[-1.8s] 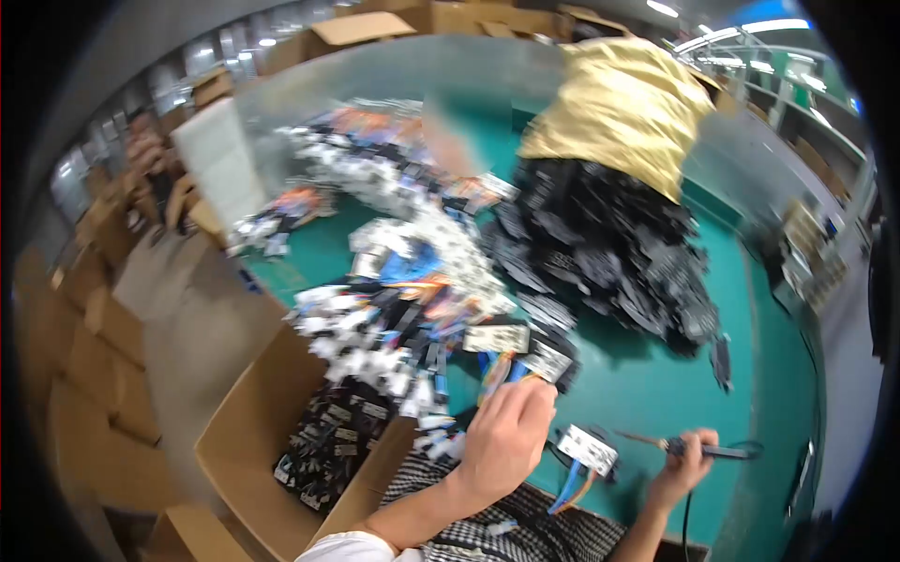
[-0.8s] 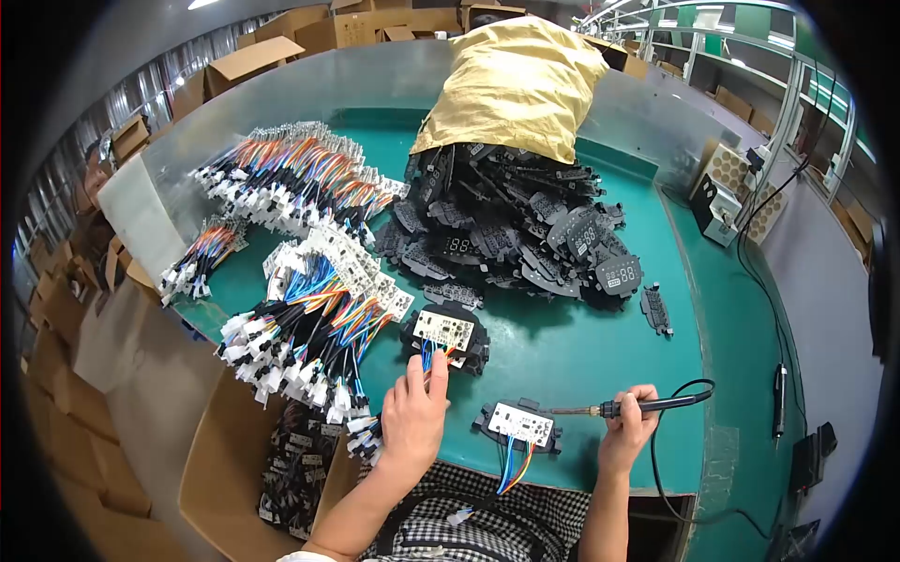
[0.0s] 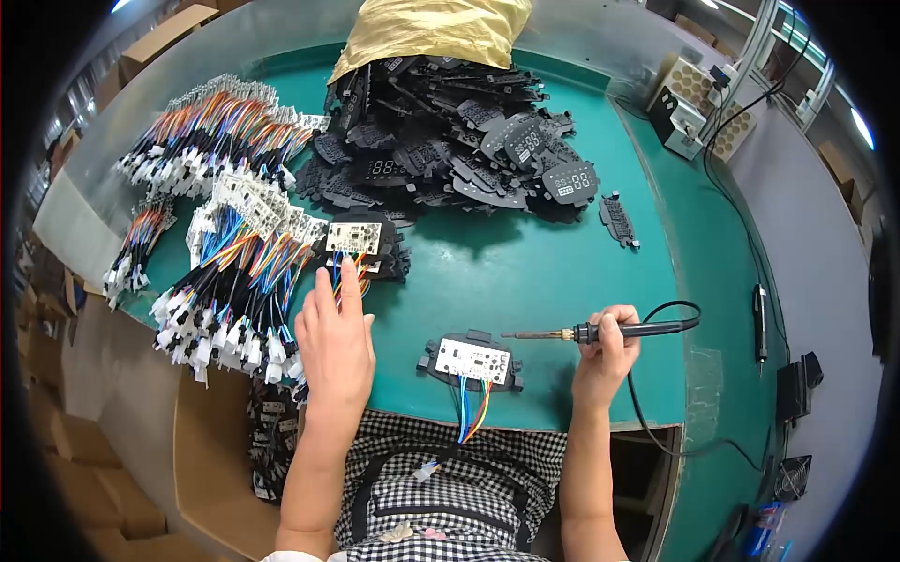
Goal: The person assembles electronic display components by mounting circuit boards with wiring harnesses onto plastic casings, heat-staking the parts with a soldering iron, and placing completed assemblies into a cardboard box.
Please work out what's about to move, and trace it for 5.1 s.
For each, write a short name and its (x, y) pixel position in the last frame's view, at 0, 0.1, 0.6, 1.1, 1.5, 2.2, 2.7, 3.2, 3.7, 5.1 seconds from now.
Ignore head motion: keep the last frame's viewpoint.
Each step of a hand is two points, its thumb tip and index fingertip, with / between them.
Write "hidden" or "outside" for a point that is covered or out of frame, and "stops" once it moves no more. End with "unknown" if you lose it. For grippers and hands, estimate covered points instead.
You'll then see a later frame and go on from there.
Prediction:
soldering iron: (598, 333) (602, 330) (689, 283) (636, 268) (492, 356) (568, 350) (614, 345) (614, 339) (573, 327) (626, 312)
wired circuit board and casing assembly: (471, 361) (471, 361) (479, 357) (355, 256) (347, 237) hidden hidden (349, 237) stops
black plastic display casing: (617, 221) (617, 221) (617, 221) (621, 245) (516, 336) (499, 345) (488, 352) (494, 354) (480, 355) (493, 363)
left hand: (368, 320)/(351, 270) (391, 330)/(370, 289) (476, 424)/(472, 416) (298, 338)/(297, 324) (323, 297)/(327, 284) unknown
right hand: (607, 316)/(609, 323) (614, 315)/(614, 324) (677, 258)/(688, 239) (630, 277)/(632, 267) (470, 377)/(480, 371) unknown

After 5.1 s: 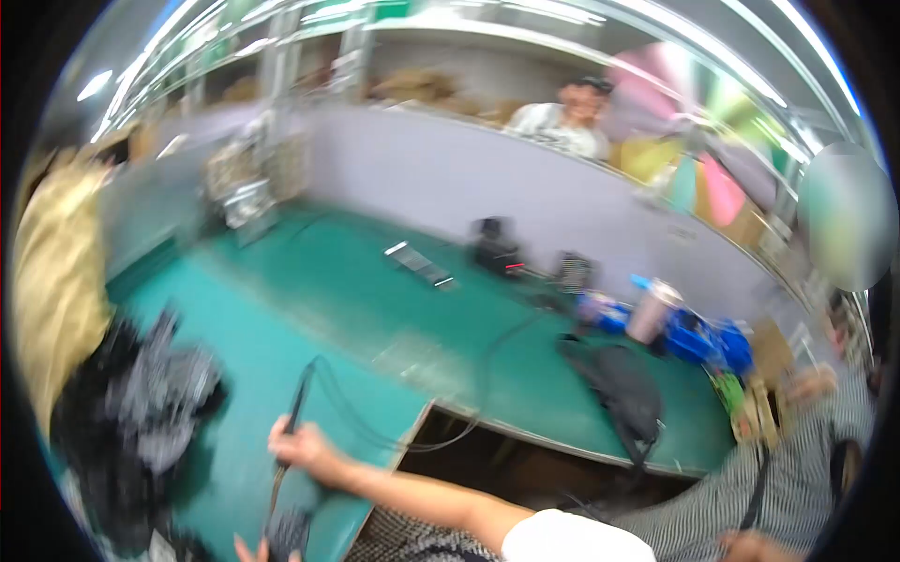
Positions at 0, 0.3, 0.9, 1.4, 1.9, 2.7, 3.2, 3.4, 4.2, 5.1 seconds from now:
soldering iron: (292, 421) (283, 465) (280, 484) (282, 486) (280, 484) (300, 428) (300, 429) (293, 435) (290, 441) (292, 451)
black plastic display casing: (288, 531) (310, 528) (312, 528) (310, 527) (309, 526) (296, 523) (296, 523) (296, 523) (296, 523) (290, 529)
right hand: (278, 452)/(279, 448) (275, 465)/(280, 462) (272, 487)/(275, 478) (274, 491)/(278, 480) (272, 489)/(277, 481) (294, 415)/(297, 419) (290, 415)/(296, 421) (284, 420)/(290, 426) (280, 428)/(285, 431) (281, 442)/(288, 442)

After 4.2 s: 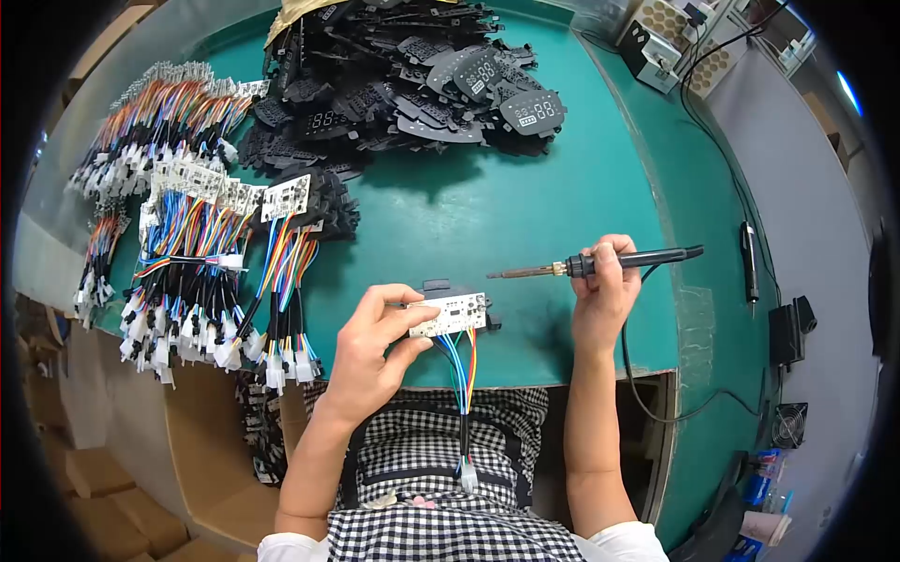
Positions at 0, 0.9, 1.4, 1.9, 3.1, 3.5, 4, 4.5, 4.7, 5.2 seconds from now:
soldering iron: (593, 263) (584, 273) (571, 283) (555, 287) (554, 287) (555, 287) (546, 261) stops
left hand: (423, 343)/(434, 313) (441, 353)/(423, 306) (455, 367)/(442, 324) (436, 353)/(439, 322) unknown
right hand: (603, 242)/(601, 250) (588, 254)/(589, 261) (565, 270)/(569, 274) (545, 281)/(557, 280) (541, 281)/(554, 280) (541, 283)/(553, 282) (536, 252)/(546, 254) (529, 255)/(539, 254) stops

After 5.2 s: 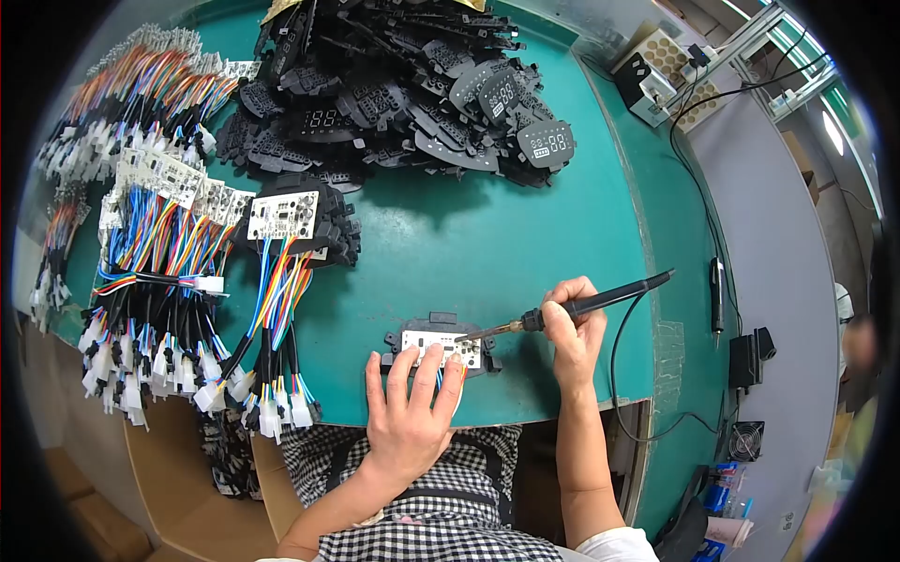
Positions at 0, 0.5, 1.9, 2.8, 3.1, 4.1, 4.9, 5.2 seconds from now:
soldering iron: (558, 312) hidden (513, 313) (512, 316) (511, 315) (543, 320) (525, 325) (518, 326)
left hand: (448, 402)/(452, 362) (449, 401)/(452, 363) (440, 403)/(450, 367) (441, 404)/(449, 367) (442, 404)/(450, 367) (432, 379)/(423, 356) (399, 362)/(398, 346) (398, 362)/(399, 346)

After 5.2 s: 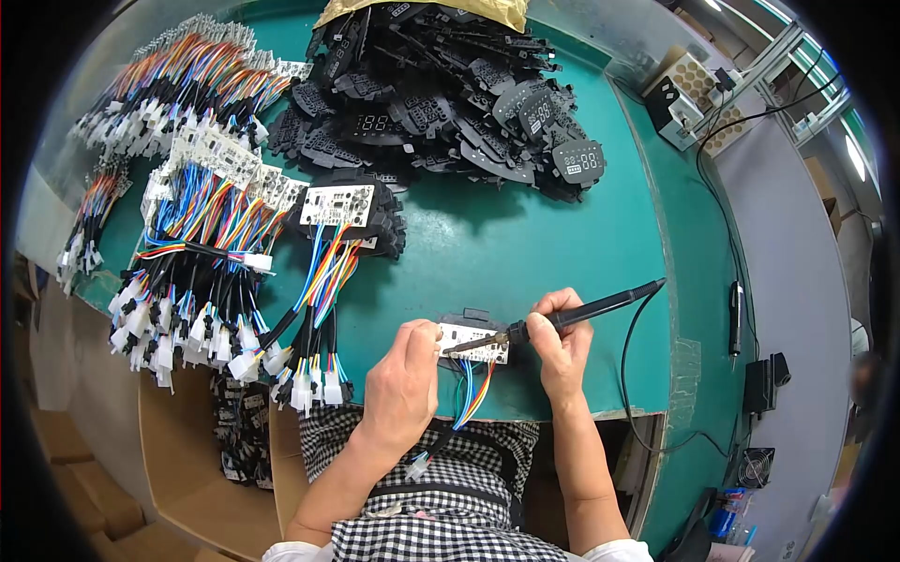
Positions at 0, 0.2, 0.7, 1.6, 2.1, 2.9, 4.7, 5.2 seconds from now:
soldering iron: (546, 323) (546, 322) (545, 322) (642, 295) (627, 166) (576, 284) (571, 339) (570, 345)
black plastic display casing: (472, 336) (473, 336) (473, 336) (474, 337) (357, 217) (340, 214) (330, 217) (330, 217)
white circuit board with wires: (472, 343) (473, 343) (472, 343) (472, 344) (353, 225) (333, 221) (324, 225) (324, 225)
black plastic display casing: (578, 160) (578, 160) (578, 160) (578, 160) (580, 162) (506, 298) (479, 363) (479, 363)
right hand: (530, 315)/(542, 315) (530, 315)/(541, 315) (530, 315)/(541, 315) (635, 285)/(648, 256) (598, 175)/(621, 156) (553, 316)/(555, 302) (550, 334)/(563, 334) (548, 339)/(560, 340)

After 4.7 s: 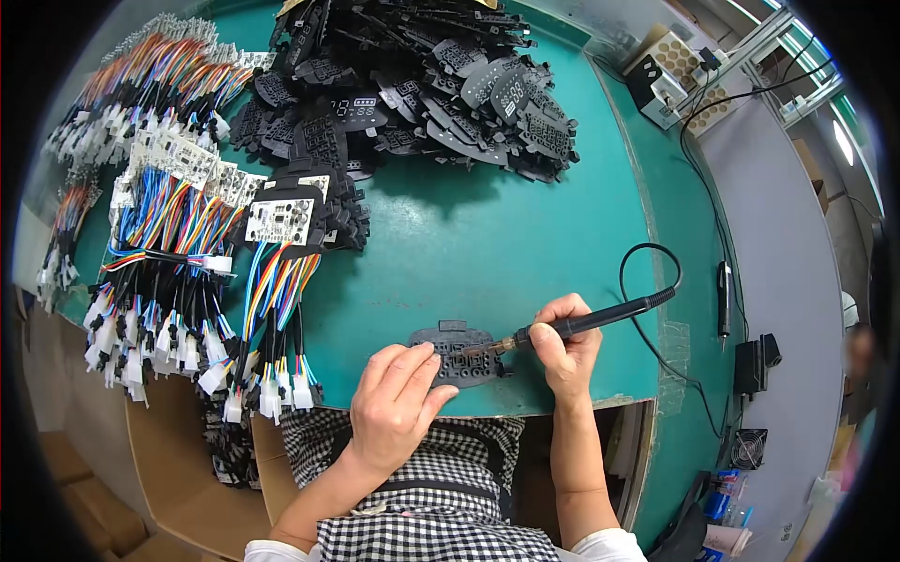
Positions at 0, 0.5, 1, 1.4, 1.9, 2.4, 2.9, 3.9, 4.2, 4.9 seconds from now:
soldering iron: (551, 330) (550, 337) (551, 336) (578, 326) (589, 322) (582, 318) (602, 315) (620, 311) (618, 310) (613, 309)
white circuit board with wires: hidden hidden hidden hidden (83, 231) (75, 214) (271, 545) (452, 348) (453, 346) (463, 351)
right hand: (528, 325)/(543, 325) (526, 331)/(539, 331) (528, 329)/(541, 329) (566, 313)/(572, 319) (594, 300)/(594, 314) (583, 302)/(585, 313) (601, 296)/(603, 307) (630, 295)/(622, 304) unknown

